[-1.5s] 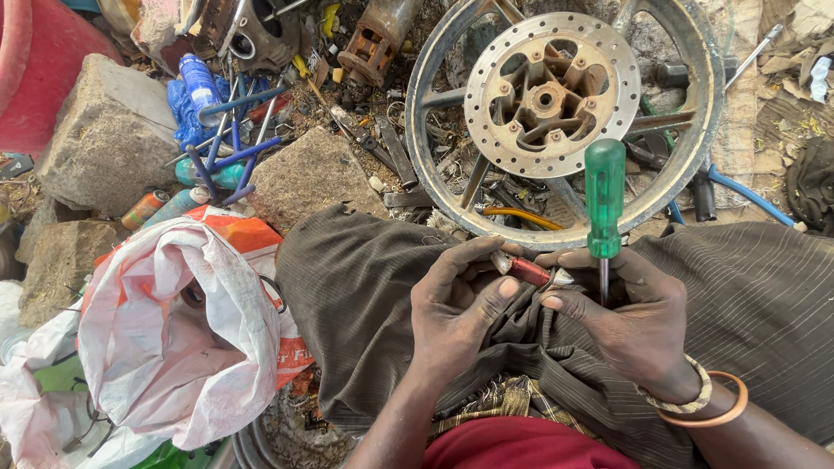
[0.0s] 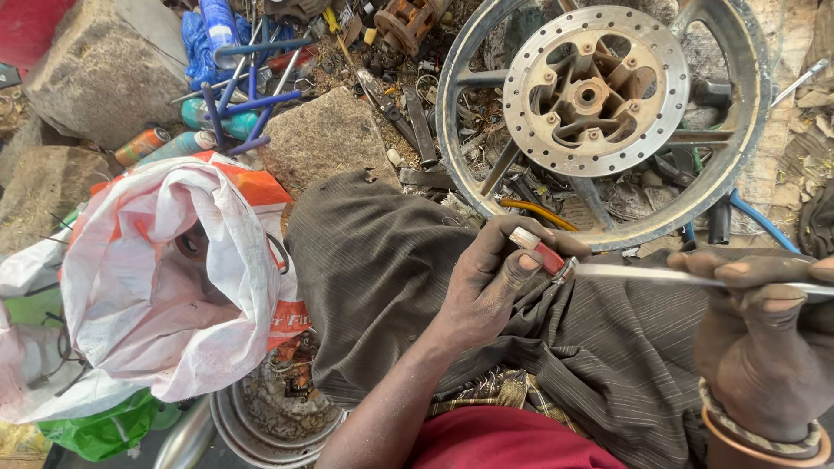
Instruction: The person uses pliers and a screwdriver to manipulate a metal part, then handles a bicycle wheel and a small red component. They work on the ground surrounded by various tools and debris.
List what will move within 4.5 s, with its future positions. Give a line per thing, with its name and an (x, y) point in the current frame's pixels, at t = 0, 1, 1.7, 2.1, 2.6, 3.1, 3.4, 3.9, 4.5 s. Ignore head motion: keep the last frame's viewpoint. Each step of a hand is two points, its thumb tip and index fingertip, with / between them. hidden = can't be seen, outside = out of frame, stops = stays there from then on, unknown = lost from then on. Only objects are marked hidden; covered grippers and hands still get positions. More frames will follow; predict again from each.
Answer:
green-handled screwdriver: (769, 285) (711, 339) (710, 325) (667, 339) (651, 388) (572, 314) (572, 293) (571, 293) (567, 272)
small red component with metal ends: (543, 254) (544, 250) (520, 239) (498, 227) (487, 232) (474, 230) stops
left hand: (527, 261)/(547, 238) (521, 244)/(557, 239) (496, 223)/(533, 227) (476, 210)/(511, 214) (475, 207)/(500, 223) (460, 205)/(485, 216) (459, 202)/(486, 207) stops
right hand: (784, 295)/(788, 275) (686, 345)/(717, 323) (674, 310)/(721, 304) (623, 335)/(624, 308) (691, 459)/(596, 382) (556, 322)/(547, 267) (588, 325)/(554, 260) (551, 306)/(527, 261) (579, 288)/(531, 237)

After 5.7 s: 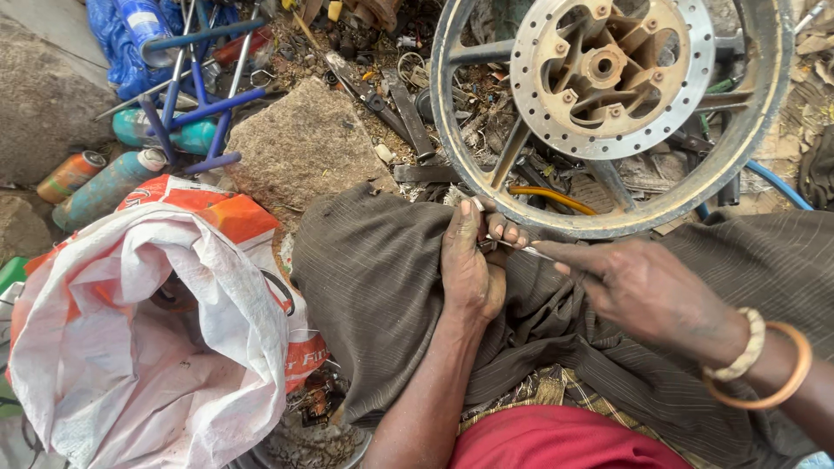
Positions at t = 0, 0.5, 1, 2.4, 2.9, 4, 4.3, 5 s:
green-handled screwdriver: (586, 270) (582, 272) (593, 271) (587, 282) (607, 250) (601, 238) (599, 237) (608, 238)
small red component with metal ends: (481, 227) (478, 227) (486, 231) (477, 231) (485, 229) (496, 245) (491, 240) (500, 250)
left hand: (459, 204)/(487, 209) (456, 206)/(485, 210) (468, 208)/(501, 211) (456, 209)/(488, 201) (468, 208)/(502, 200) (488, 222)/(518, 232) (478, 216)/(510, 224) (493, 224)/(521, 239)
right hand: (586, 281)/(542, 247) (561, 280)/(525, 238) (577, 276)/(541, 246) (569, 286)/(542, 249) (592, 268)/(548, 230) (590, 258)/(541, 241) (593, 250)/(555, 237) (608, 254)/(540, 231)

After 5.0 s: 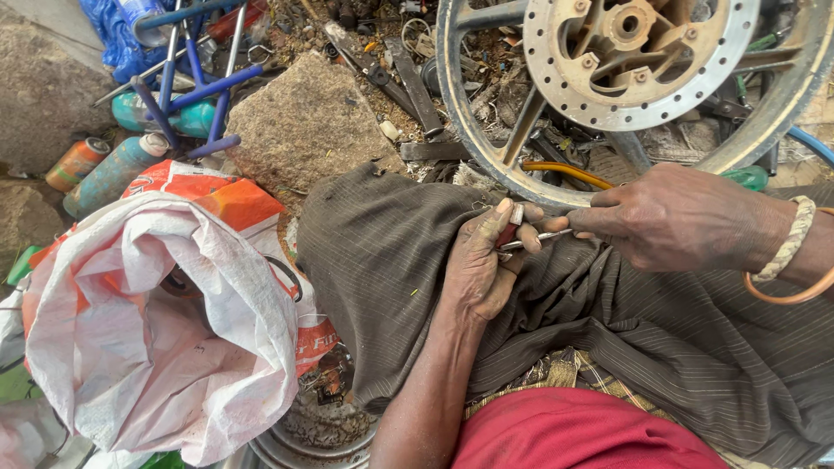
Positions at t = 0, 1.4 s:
green-handled screwdriver: (625, 216) (620, 257)
left hand: (501, 203)/(531, 219) (489, 199)/(523, 194)
right hand: (625, 234)/(552, 209) (597, 260)/(580, 247)

